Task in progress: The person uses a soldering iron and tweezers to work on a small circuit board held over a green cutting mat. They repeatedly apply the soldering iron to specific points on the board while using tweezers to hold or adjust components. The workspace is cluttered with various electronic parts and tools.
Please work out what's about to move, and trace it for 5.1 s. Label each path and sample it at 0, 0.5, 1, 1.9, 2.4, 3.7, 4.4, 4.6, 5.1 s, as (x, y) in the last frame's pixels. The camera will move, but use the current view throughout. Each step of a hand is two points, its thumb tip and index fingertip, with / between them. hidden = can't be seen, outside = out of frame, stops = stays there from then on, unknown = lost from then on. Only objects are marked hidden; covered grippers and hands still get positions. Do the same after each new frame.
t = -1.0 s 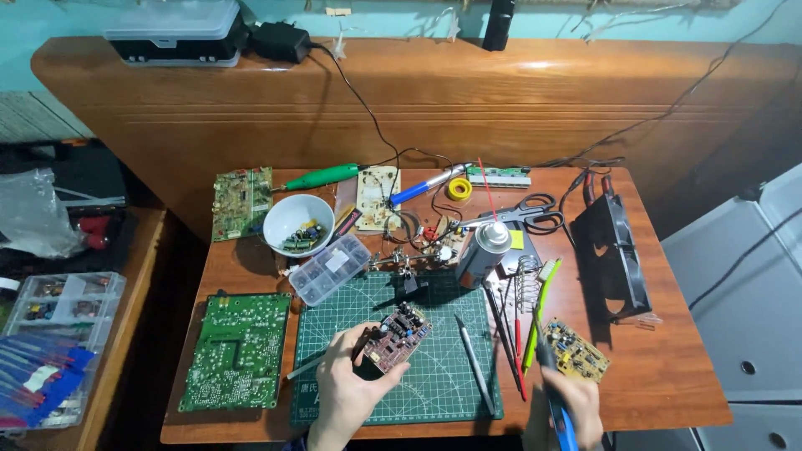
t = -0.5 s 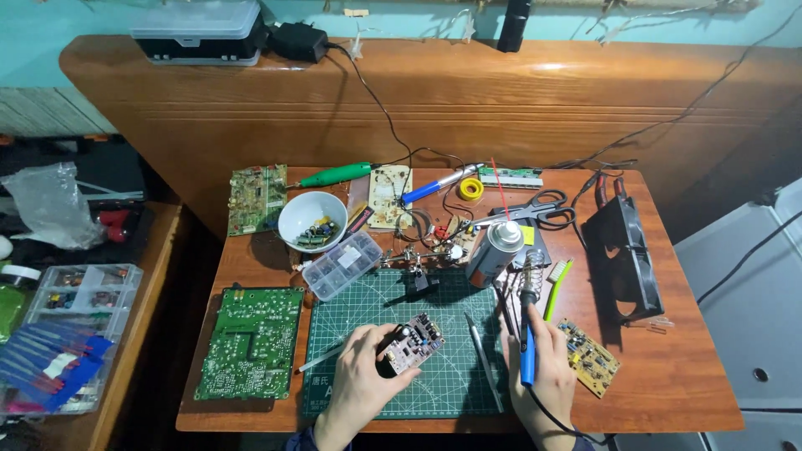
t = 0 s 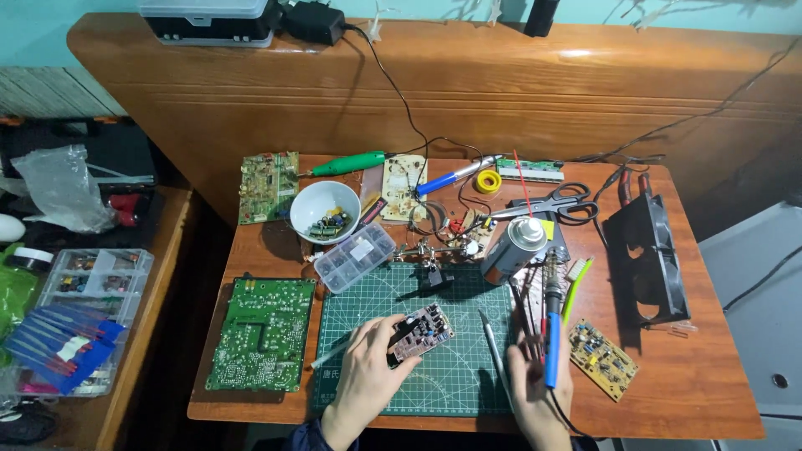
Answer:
black curved tweezers: (330, 356) (372, 348) (363, 343) (421, 374) (426, 375) (428, 372) (430, 377) stops
silver craft knife: (496, 358) (486, 347) (491, 349) (472, 389) (454, 392) (457, 405) (459, 408) stops
left hand: (418, 360)/(400, 316) (383, 351)/(367, 351) (361, 344)/(363, 345) (416, 370)/(413, 368) (420, 373)/(419, 364) (420, 372)/(418, 371) (419, 376)/(416, 379) (422, 379)/(417, 377) (421, 379)/(421, 372)
right hand: (511, 355)/(551, 322) (489, 352)/(496, 351) (493, 348)/(500, 344) (461, 374)/(457, 386) (444, 385)/(453, 397) (448, 394)/(454, 406) (448, 394)/(455, 407) (449, 392)/(458, 413) (446, 389)/(454, 403)

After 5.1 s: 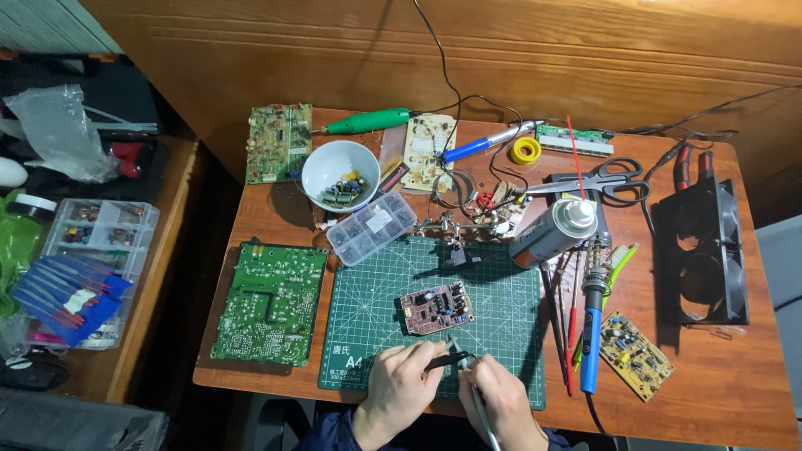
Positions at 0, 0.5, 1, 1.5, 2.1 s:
silver craft knife: (477, 401) (475, 400) (481, 396) (490, 389) (480, 400)

